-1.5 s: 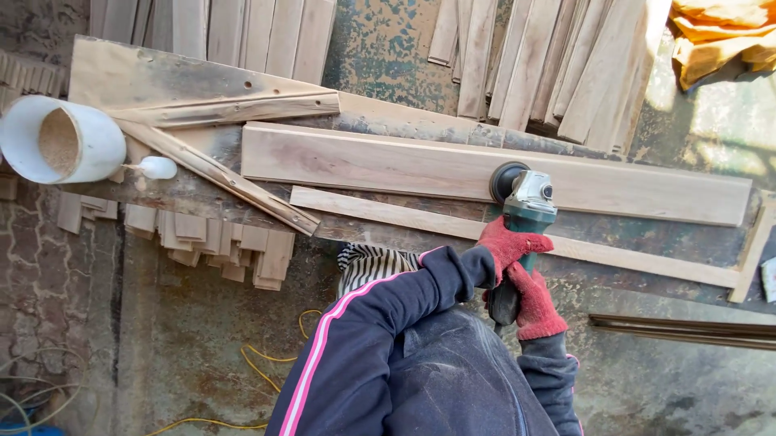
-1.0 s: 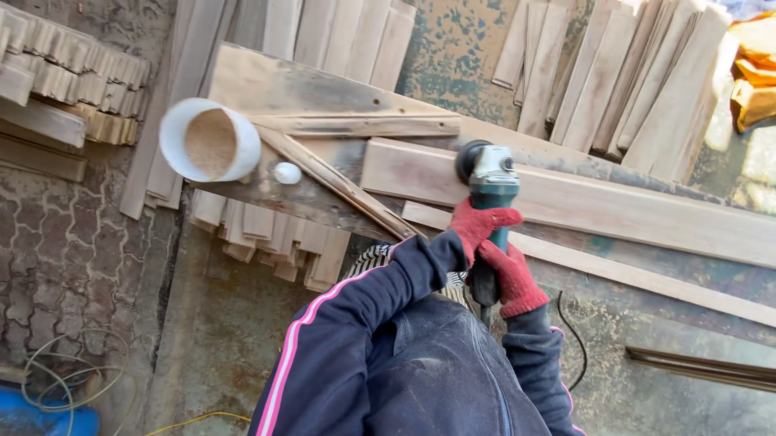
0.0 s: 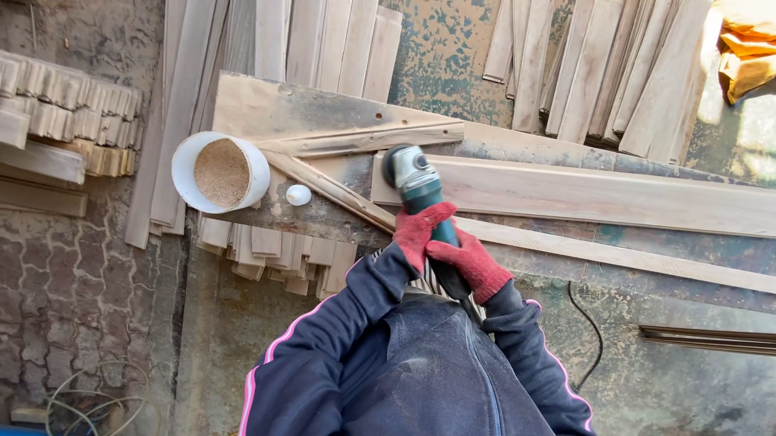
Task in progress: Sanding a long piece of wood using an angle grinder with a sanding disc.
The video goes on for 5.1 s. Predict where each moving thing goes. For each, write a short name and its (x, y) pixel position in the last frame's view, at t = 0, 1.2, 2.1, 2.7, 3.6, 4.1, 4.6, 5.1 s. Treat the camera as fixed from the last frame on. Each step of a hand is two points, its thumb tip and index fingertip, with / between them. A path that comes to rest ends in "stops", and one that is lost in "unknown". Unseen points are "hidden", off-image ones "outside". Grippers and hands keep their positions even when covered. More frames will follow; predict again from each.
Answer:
teal and silver angle grinder: (424, 206) (625, 235) (594, 244) (578, 242) (468, 225) (546, 229) (597, 241) (489, 220)
left hand: (449, 206)/(439, 206) (653, 252)/(618, 232) (613, 256)/(590, 240) (598, 256)/(578, 244) (488, 220)/(476, 219) (564, 231)/(548, 227) (617, 252)/(586, 239) (508, 216)/(491, 213)
right hand: (417, 248)/(426, 242) (615, 272)/(612, 271) (579, 285)/(578, 282) (574, 291)/(572, 280) (478, 272)/(477, 259) (549, 276)/(550, 267) (594, 288)/(591, 282) (497, 267)/(499, 257)

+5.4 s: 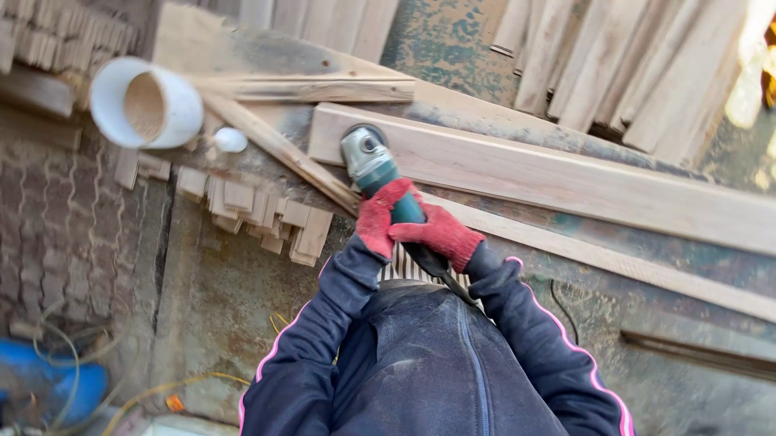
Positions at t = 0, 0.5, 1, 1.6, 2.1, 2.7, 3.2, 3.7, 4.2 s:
teal and silver angle grinder: (386, 188) (483, 207) (564, 232) (517, 225) (523, 226) (560, 234) (536, 225) (623, 247) (565, 240)
left hand: (407, 180)/(407, 185) (500, 206)/(491, 208) (588, 243)/(567, 225) (536, 229)/(523, 222) (548, 236)/(531, 225) (583, 243)/(558, 226) (556, 231)/(536, 222) (637, 264)/(611, 242) (582, 252)/(562, 236)
right hand: (380, 236)/(394, 226) (481, 257)/(484, 248) (551, 272)/(552, 266) (510, 270)/(514, 266) (517, 276)/(519, 268) (553, 273)/(553, 269) (538, 273)/(536, 265) (607, 280)/(605, 281) (549, 283)/(550, 278)

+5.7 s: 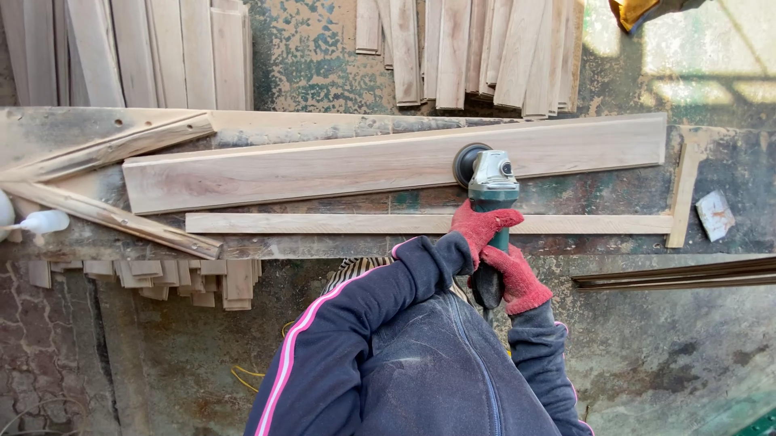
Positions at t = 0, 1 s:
teal and silver angle grinder: (491, 206) (447, 211)
left hand: (511, 215)/(492, 201) (469, 220)/(463, 205)
right hand: (478, 251)/(481, 248) (452, 258)/(447, 250)

